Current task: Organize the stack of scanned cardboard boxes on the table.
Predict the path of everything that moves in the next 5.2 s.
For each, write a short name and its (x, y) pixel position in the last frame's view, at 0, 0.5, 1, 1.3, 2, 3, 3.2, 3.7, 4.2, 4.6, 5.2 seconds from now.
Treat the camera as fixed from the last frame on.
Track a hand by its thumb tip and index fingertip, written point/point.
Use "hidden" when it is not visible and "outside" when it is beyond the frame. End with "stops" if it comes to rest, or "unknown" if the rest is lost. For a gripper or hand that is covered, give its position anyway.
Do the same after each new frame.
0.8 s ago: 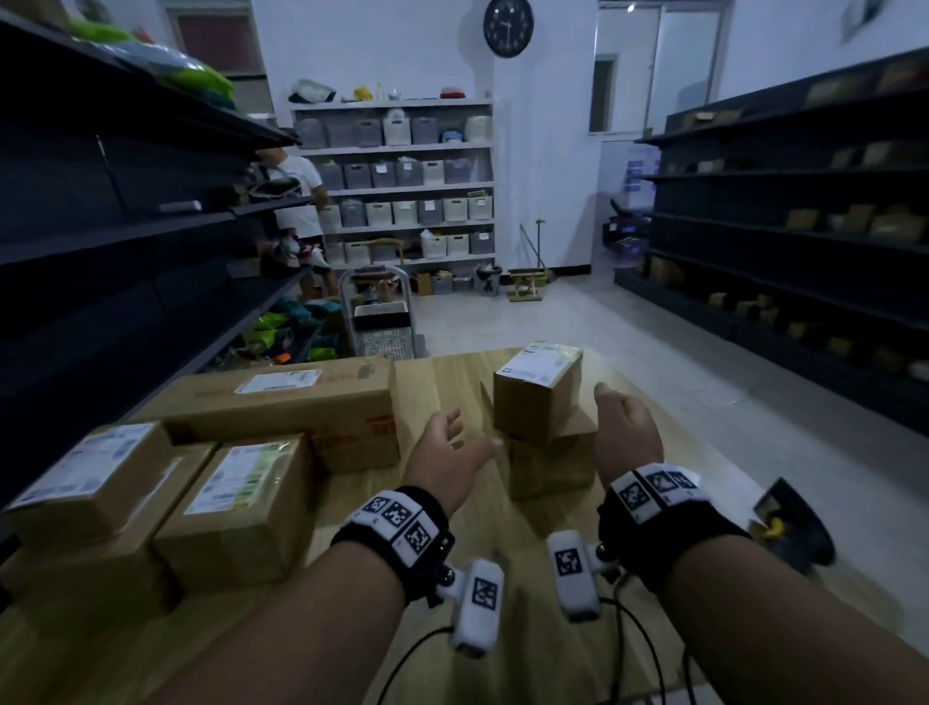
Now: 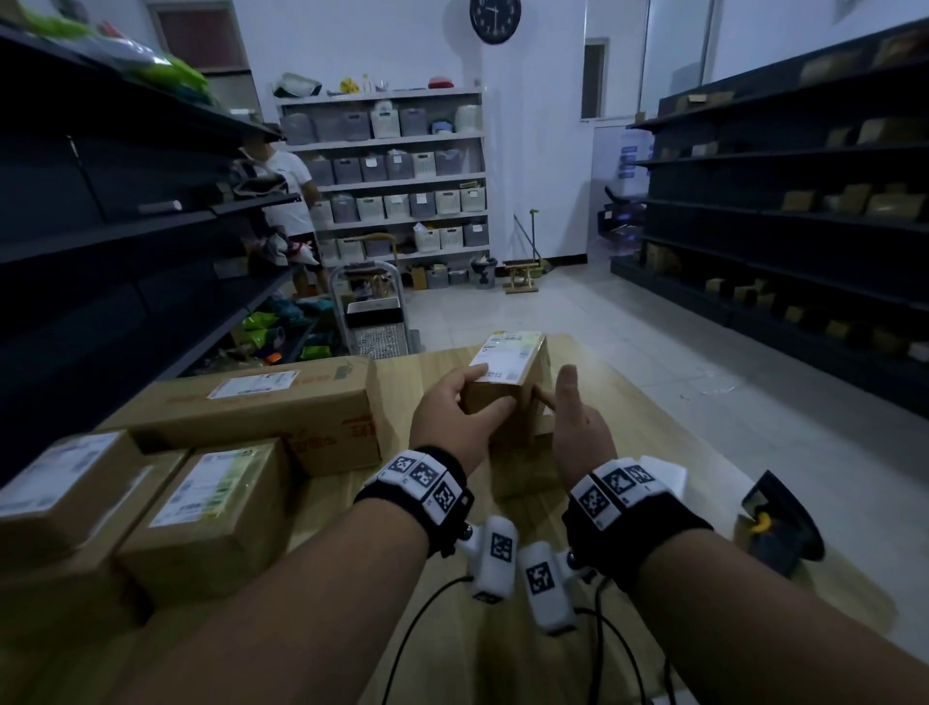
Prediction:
small cardboard box with white label: (507, 381) (287, 420) (128, 459) (126, 463) (129, 474) stops
medium flat cardboard box with white label: (525, 455) (525, 455) (525, 455) (525, 455) (525, 455) (440, 481) (368, 508) (307, 510) (311, 501) stops
left hand: (507, 399)/(484, 365) (274, 443)/(258, 403) (113, 499)/(90, 448) (92, 494)/(76, 447) (392, 478)/(381, 465) (391, 535)/(394, 498) (310, 587)/(322, 542) (267, 595)/(249, 542) (285, 595)/(280, 561) (394, 552)/(391, 540) (727, 581)/(697, 530)
right hand: (576, 369)/(529, 398) (336, 412)/(301, 454) (160, 440)/(148, 485) (154, 437)/(154, 477) (485, 381)/(468, 416) (507, 444)/(479, 491) (439, 479)/(411, 534) (359, 494)/(337, 522) (416, 498)/(395, 519) (557, 482)/(514, 496) (821, 538)/(813, 565)

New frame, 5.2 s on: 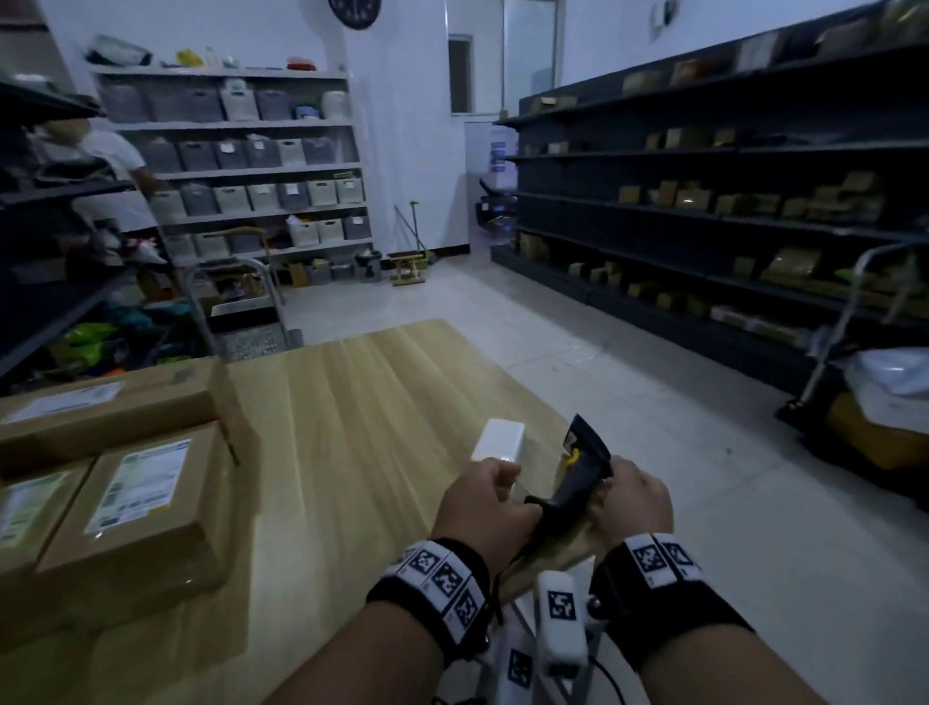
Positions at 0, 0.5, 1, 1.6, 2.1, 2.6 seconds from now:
black barcode scanner with yellow trigger: (576, 477) (570, 468) (542, 437) (353, 464) (346, 472) (349, 474)
left hand: (538, 506)/(519, 471) (548, 536)/(540, 488) (533, 511)/(524, 488) (355, 534)/(343, 521) (347, 532)/(337, 517) (341, 530)/(333, 508)
right hand: (603, 459)/(598, 480) (592, 500)/(576, 498) (543, 452)/(537, 457) (355, 471)/(360, 476) (352, 478)/(364, 488) (387, 470)/(386, 477)

